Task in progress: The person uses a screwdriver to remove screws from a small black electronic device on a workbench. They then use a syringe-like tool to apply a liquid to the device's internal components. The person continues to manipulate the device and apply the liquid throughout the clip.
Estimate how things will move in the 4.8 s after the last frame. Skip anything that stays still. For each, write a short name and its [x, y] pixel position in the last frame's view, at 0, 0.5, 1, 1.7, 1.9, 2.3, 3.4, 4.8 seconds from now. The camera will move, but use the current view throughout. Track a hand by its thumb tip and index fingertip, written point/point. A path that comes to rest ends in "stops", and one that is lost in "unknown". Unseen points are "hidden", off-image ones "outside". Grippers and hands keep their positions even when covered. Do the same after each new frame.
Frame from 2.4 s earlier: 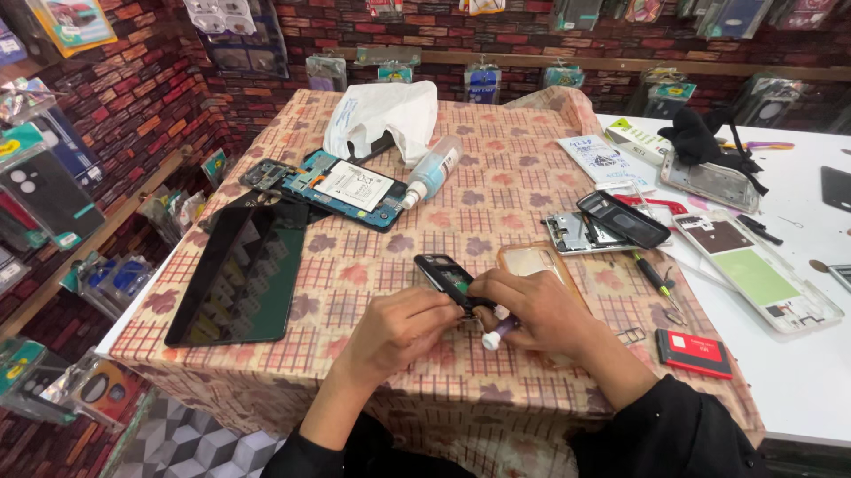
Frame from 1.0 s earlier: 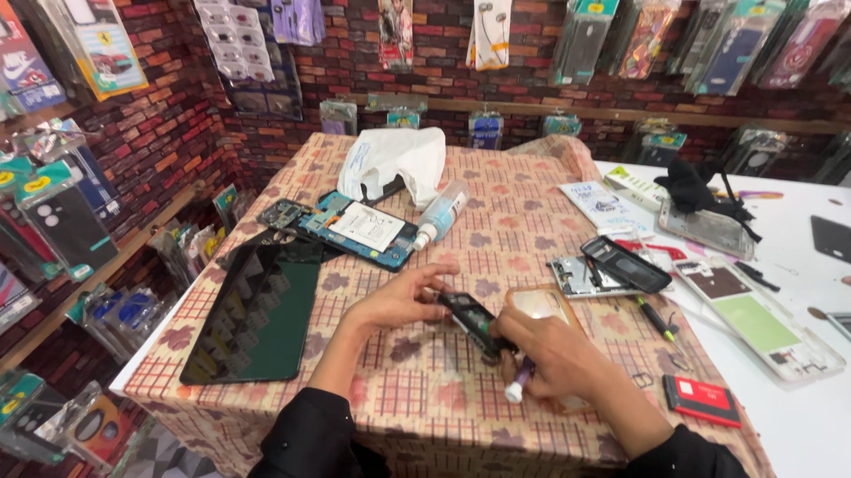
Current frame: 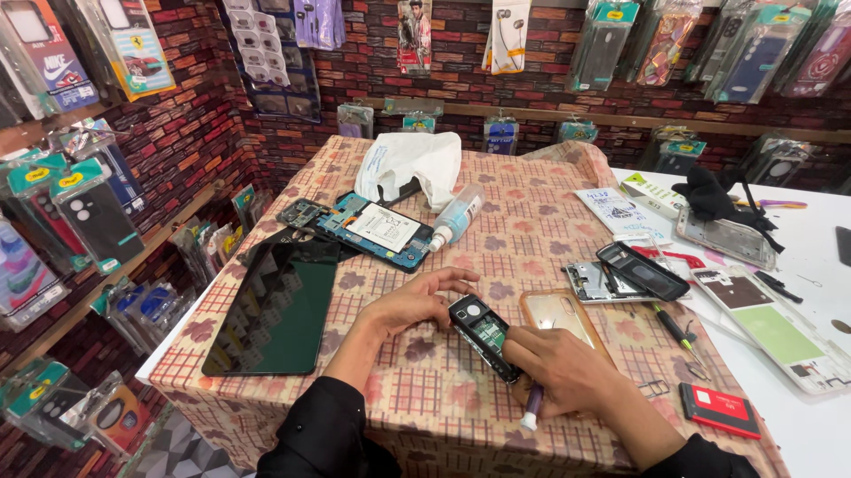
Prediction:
purple screwdriver with white cap: [535, 400] [539, 398] [528, 397] [536, 367] [537, 361] [545, 346] [587, 303] [516, 362]
black plastic phone frame: [487, 335] [489, 334] [482, 333] [493, 317] [494, 311] [514, 292] [534, 280] [485, 329]
left hand: [446, 323]/[478, 281] [444, 321]/[472, 268] [442, 334]/[473, 281] [455, 323]/[482, 293] [470, 325]/[477, 286] [472, 320]/[472, 284] [467, 316]/[476, 277] [464, 292]/[471, 286]
right hand: [521, 394]/[520, 362] [524, 384]/[519, 356] [526, 386]/[514, 353] [531, 353]/[527, 327] [531, 346]/[528, 314] [541, 330]/[546, 306] [569, 293]/[574, 264] [511, 376]/[490, 347]

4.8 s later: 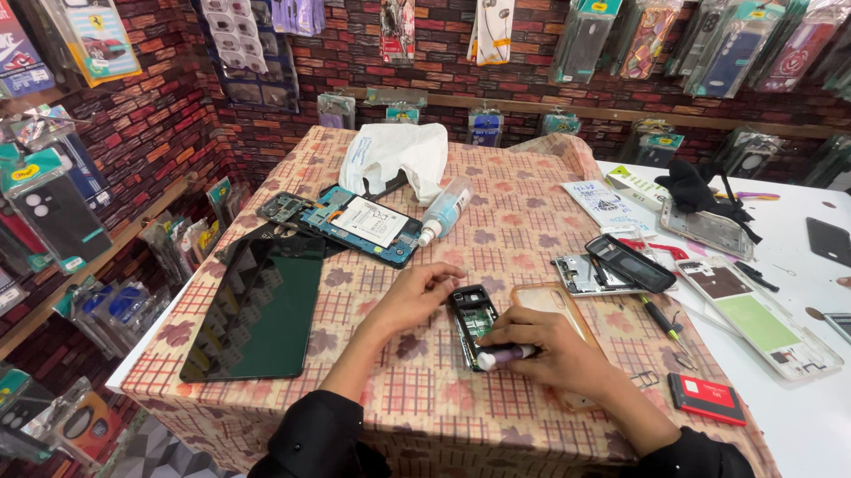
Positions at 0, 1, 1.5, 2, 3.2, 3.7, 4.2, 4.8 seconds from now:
purple screwdriver with white cap: [508, 356] [495, 359] [493, 360] [489, 355] hidden hidden hidden hidden
black plastic phone frame: [476, 324] [476, 322] [476, 322] [472, 317] [476, 315] [463, 316] [476, 314] [483, 304]
small phone body with green circuit board: [473, 329] [475, 327] [476, 327] [473, 324] [480, 315] hidden hidden [483, 304]
left hand: [453, 286]/[459, 279] [465, 300]/[457, 287] [466, 299]/[463, 288] [462, 292]/[456, 284] [468, 312]/[465, 299] [455, 317]/[455, 308] [471, 313]/[470, 304] [476, 278]/[469, 269]
right hand: [503, 370]/[481, 342] [489, 382]/[479, 350] [489, 383]/[482, 356] [482, 371]/[488, 342] unknown

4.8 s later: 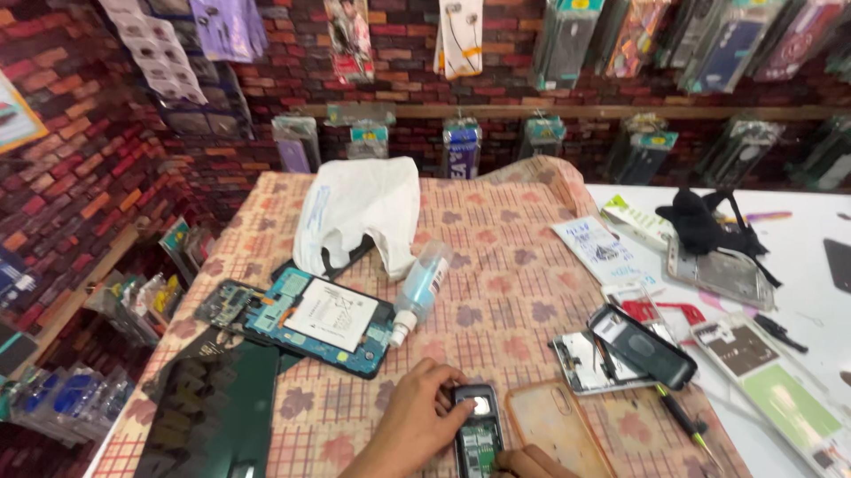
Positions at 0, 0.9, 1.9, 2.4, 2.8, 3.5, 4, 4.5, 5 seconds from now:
purple screwdriver with white cap: hidden hidden hidden [546, 431] [573, 410] [576, 413] [558, 381] [549, 374] [550, 377]
black plastic phone frame: [479, 433] [484, 431] [485, 432] [486, 430] [492, 427] stops
small phone body with green circuit board: [479, 442] [486, 442] [489, 443] [488, 441] [490, 433] stops
left hand: [470, 409]/[461, 391] [475, 427]/[471, 406] [484, 437]/[474, 403] [479, 442]/[475, 406] [478, 426]/[480, 406] [487, 422]/[490, 412] [484, 424]/[483, 411] stops
right hand: outside/[498, 473] [500, 454]/[498, 442] [521, 444]/[517, 425] [559, 440]/[558, 411] [577, 414]/[596, 378] [576, 418]/[605, 389] [557, 387]/[593, 359] [550, 380]/[585, 353] [551, 380]/[586, 354]

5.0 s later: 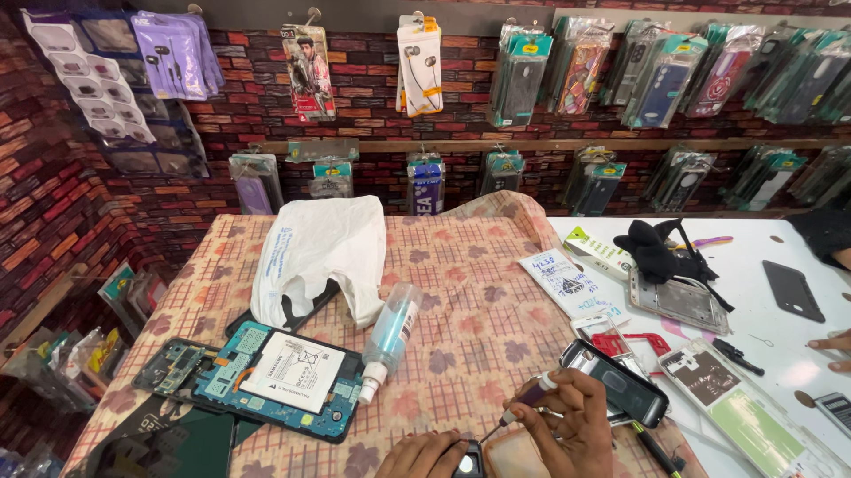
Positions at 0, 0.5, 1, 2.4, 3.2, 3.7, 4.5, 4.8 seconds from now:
purple screwdriver with white cap: [521, 405] [518, 408] [520, 403] [528, 404] [538, 409] [541, 408] [527, 403] [530, 403]
right hand: [522, 409]/[554, 377] [520, 412]/[550, 379] [523, 410]/[555, 376] [527, 402]/[564, 371] [529, 414]/[564, 380] stops

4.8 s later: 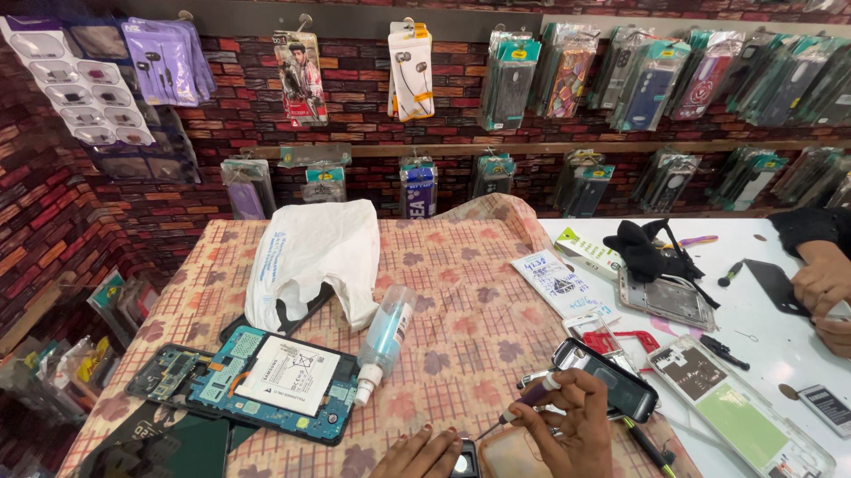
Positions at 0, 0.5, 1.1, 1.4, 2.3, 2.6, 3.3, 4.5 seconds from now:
purple screwdriver with white cap: [523, 402] [518, 403] [515, 401] [513, 398] [498, 411] [493, 407] [490, 407] [487, 413]
black plastic phone frame: [464, 462] [465, 463] [464, 463] [463, 463] outside outside outside outside
small phone body with green circuit board: [461, 467] [462, 470] [460, 470] [459, 470] outside outside outside outside
left hand: [449, 463]/[452, 442] [451, 465]/[452, 442] [449, 465]/[451, 441] [448, 465]/[449, 441] outside/[454, 448] outside/[457, 446] stops
right hand: [522, 407]/[558, 378] [516, 406]/[548, 375] [514, 406]/[546, 372] [512, 405]/[544, 371] [506, 427]/[522, 385] [506, 425]/[516, 383] [492, 419]/[508, 381] [491, 428]/[498, 394]

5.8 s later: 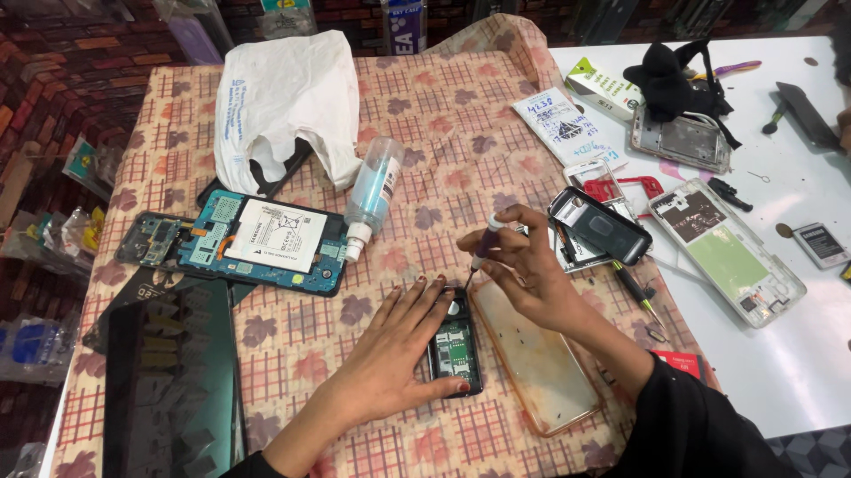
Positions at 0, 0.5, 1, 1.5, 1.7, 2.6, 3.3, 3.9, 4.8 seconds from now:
purple screwdriver with white cap: [483, 250] [504, 243] [518, 232] [516, 267] [514, 273] [516, 271] [502, 289] [500, 309] [490, 300]
black plastic phone frame: [455, 343] [454, 341] [453, 339] [463, 341] [461, 339] [494, 336] [480, 357] [471, 324] [470, 319]
left hand: [463, 387]/[442, 296] [463, 406]/[443, 294] [456, 403]/[450, 282] [459, 401]/[469, 293] [462, 396]/[471, 293] [467, 382]/[474, 347] [460, 350]/[462, 322] [432, 337]/[433, 297] [444, 314]/[429, 272]
right hand: [486, 267]/[505, 225] [493, 255]/[536, 210] [512, 244]/[554, 193] [494, 289]/[483, 276] [494, 297]/[485, 287] [519, 291]/[503, 289] [480, 326]/[464, 294] [480, 325]/[448, 283] [484, 318]/[478, 277]

